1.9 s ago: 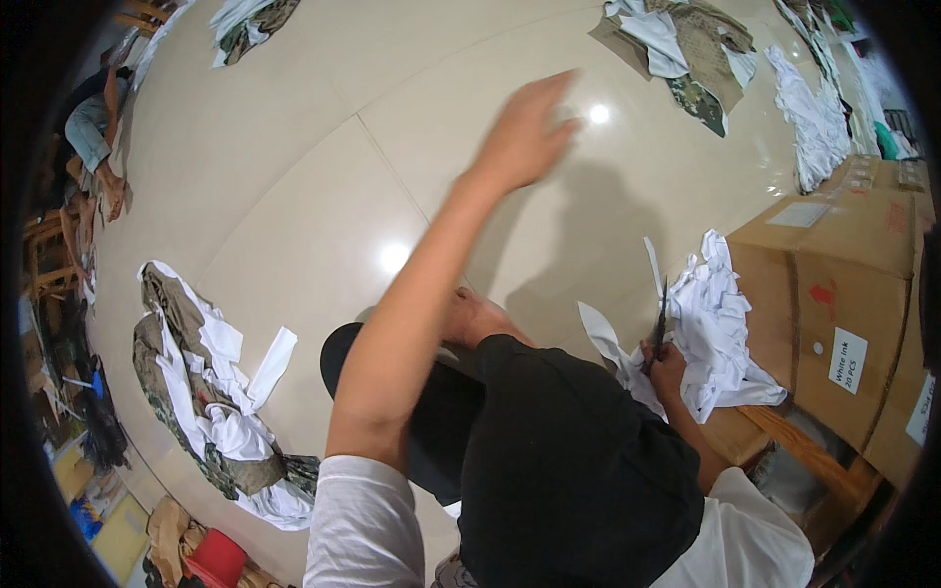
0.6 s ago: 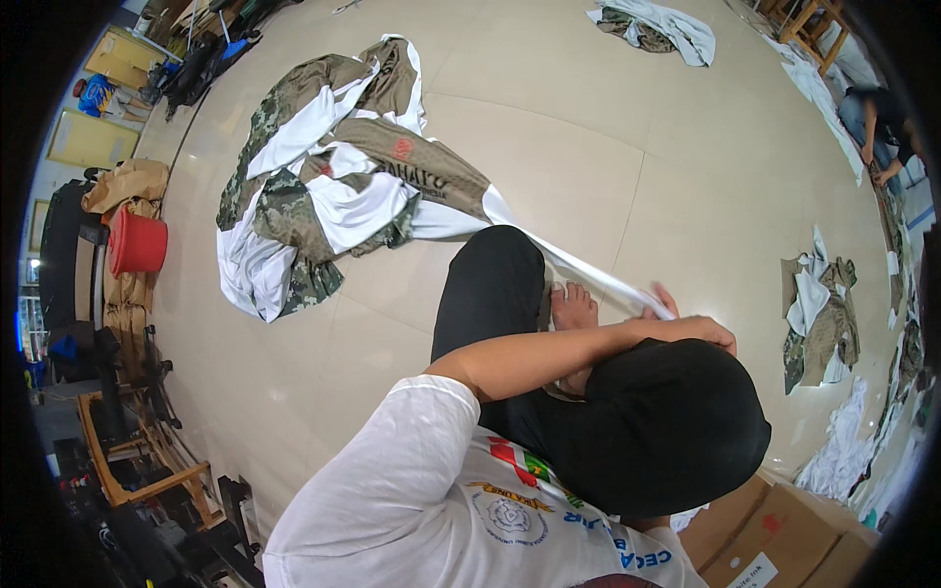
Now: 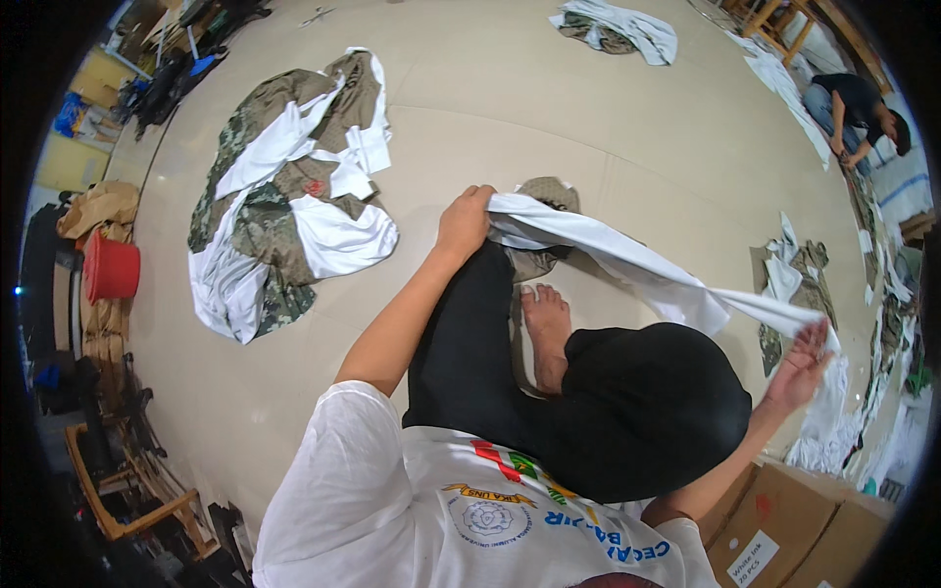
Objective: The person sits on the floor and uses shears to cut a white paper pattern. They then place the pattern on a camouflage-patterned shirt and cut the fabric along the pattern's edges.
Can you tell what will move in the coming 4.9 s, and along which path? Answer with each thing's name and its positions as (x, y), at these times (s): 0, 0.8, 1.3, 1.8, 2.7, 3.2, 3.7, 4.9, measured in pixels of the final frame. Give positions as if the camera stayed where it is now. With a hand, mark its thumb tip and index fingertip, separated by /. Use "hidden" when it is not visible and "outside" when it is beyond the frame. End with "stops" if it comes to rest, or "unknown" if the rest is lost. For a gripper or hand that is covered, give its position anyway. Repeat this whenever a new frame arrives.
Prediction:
camouflage printed shirt panel: (566, 228) (559, 194) (634, 76) (572, 128) (522, 121) (525, 119) (556, 108) (584, 237)
left hand: (479, 213)/(486, 195) (438, 95)/(466, 71) (277, 35)/outside (417, 216)/(424, 200) (431, 218)/(429, 209) (428, 215)/(426, 211) (425, 205)/(426, 201) (532, 144)/(519, 124)
right hand: (822, 350)/(816, 321) (704, 265)/(704, 246) (863, 217)/(875, 192) (686, 281)/(697, 265) (638, 316)/(656, 299) (636, 316)/(655, 298) (660, 299)/(676, 284) (690, 249)/(706, 238)

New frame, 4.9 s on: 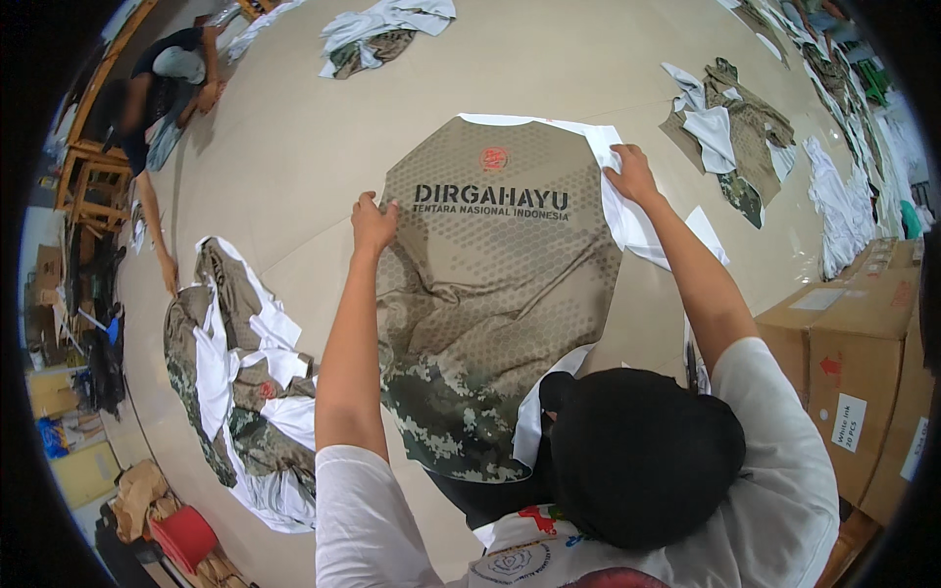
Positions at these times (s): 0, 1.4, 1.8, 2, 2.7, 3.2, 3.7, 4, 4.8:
camouflage printed shirt panel: (493, 279) (460, 258) (456, 269) (455, 278) (476, 287) (471, 280) (468, 281) (454, 288) (467, 274)
left hand: (393, 202)/(370, 192) (413, 202)/(395, 178) (394, 254)/(367, 229) (396, 253)/(367, 233) (540, 365)/(543, 357) (472, 274)/(456, 251) (428, 301)/(372, 269) (408, 312)/(353, 280) (556, 309)/(552, 294)
right hand: (607, 170)/(615, 146) (592, 154)/(599, 134) (632, 219)/(642, 194) (644, 241)/(657, 218) (670, 308)/(670, 293) (614, 237)/(621, 208) (584, 208)/(597, 181) (588, 215)/(609, 192) (676, 352)/(683, 349)

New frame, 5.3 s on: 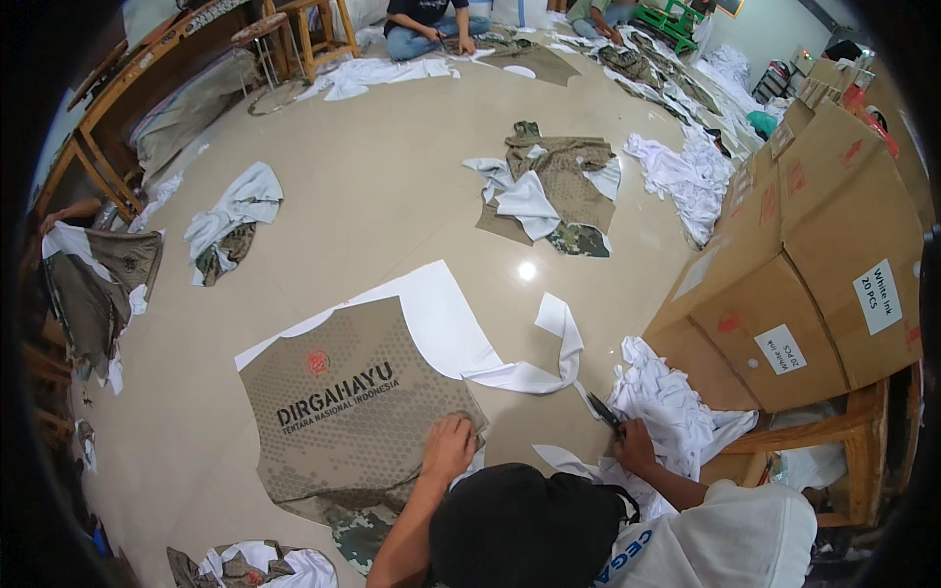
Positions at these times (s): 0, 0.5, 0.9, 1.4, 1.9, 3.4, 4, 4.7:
black shears: (607, 416) (605, 419) (611, 420) (592, 414) (572, 390) (503, 383) stops
left hand: (471, 439)/(468, 430) (465, 429)/(449, 405) (463, 431)/(437, 400) (469, 425)/(435, 392) (471, 422)/(430, 390) unknown
right hand: (617, 444)/(621, 429) (618, 451)/(625, 430) (620, 447)/(629, 424) (626, 441)/(633, 448) (602, 420)/(613, 422) (522, 393)/(538, 391) stops

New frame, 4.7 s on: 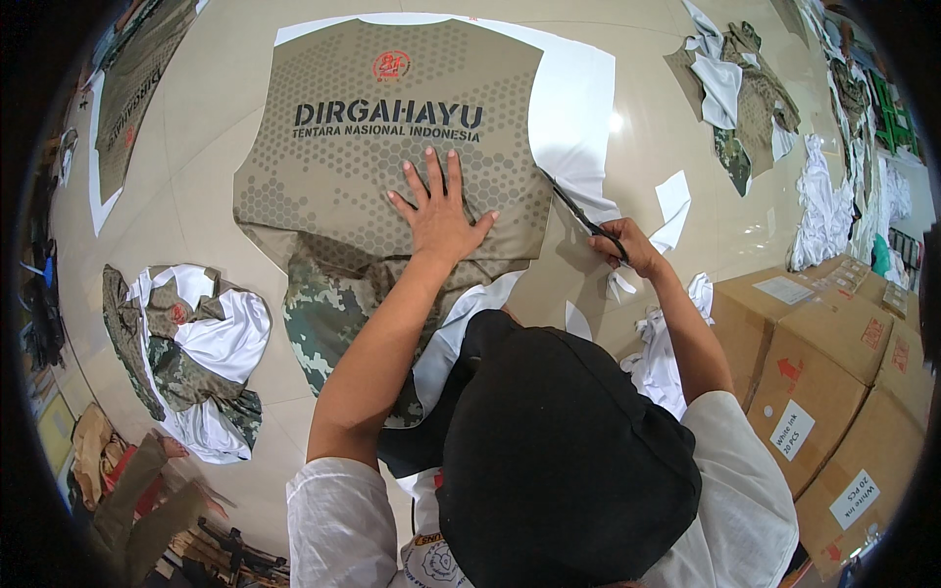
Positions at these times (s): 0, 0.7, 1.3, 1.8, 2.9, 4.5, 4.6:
black shears: (585, 219) (582, 221) (578, 224) (572, 222) (562, 215) (548, 204) (548, 204)
right hand: (588, 240)/(602, 252) (586, 245)/(599, 256) (583, 249)/(595, 261) (574, 244)/(585, 259) (560, 235)/(569, 251) (541, 222)/(548, 242) (541, 222)/(547, 241)

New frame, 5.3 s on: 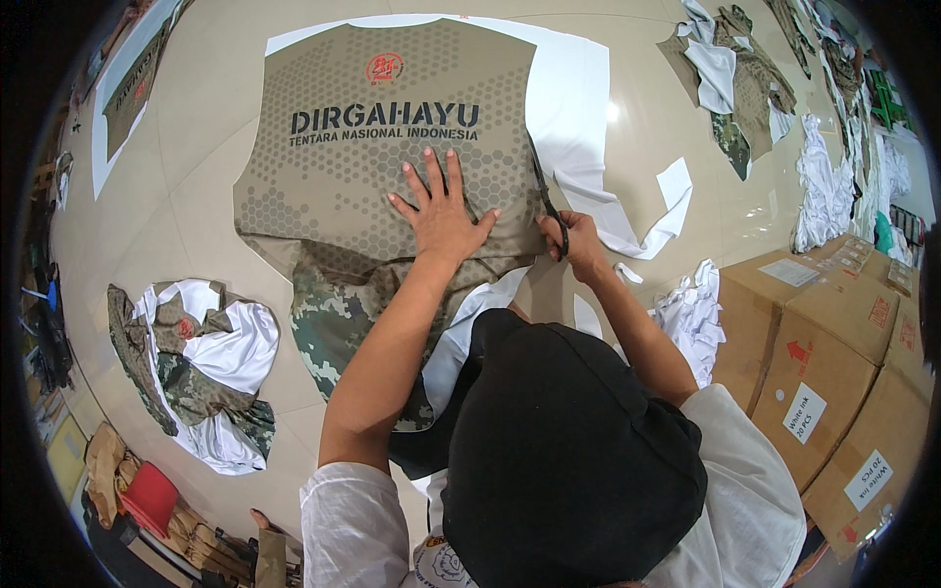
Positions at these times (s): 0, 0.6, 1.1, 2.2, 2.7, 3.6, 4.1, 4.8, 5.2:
black shears: (547, 200) (543, 201) (539, 194) (535, 190) (532, 179) (529, 173) (526, 172) (523, 159) (521, 157)
right hand: (539, 217)/(546, 236) (533, 221)/(541, 237) (529, 208)/(537, 229) (521, 203)/(530, 222) (519, 188)/(525, 209) (515, 183)/(522, 203) (513, 185)/(520, 204) (510, 169)/(513, 186) (508, 167)/(511, 185)

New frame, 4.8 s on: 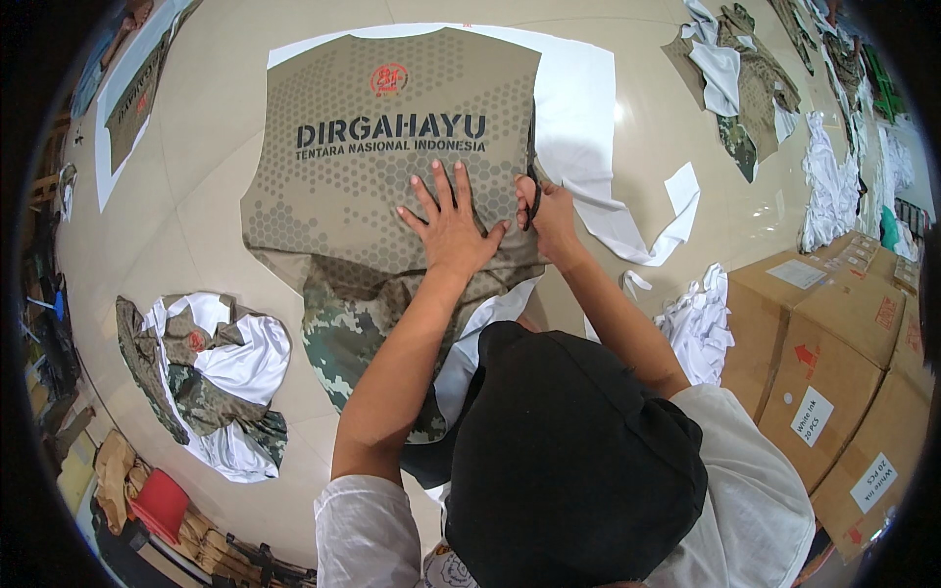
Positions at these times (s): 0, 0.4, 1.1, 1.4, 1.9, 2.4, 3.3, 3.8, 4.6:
black shears: (531, 168) (529, 166) (531, 151) (529, 150) (530, 145) (528, 135) (530, 122) (531, 111) (534, 100)
right hand: (517, 178)/(522, 195) (516, 177)/(519, 194) (516, 162)/(519, 180) (515, 160)/(518, 176) (513, 154)/(518, 171) (514, 141)/(514, 160) (515, 124)/(516, 141) (515, 114)/(519, 132) (518, 103)/(521, 121)

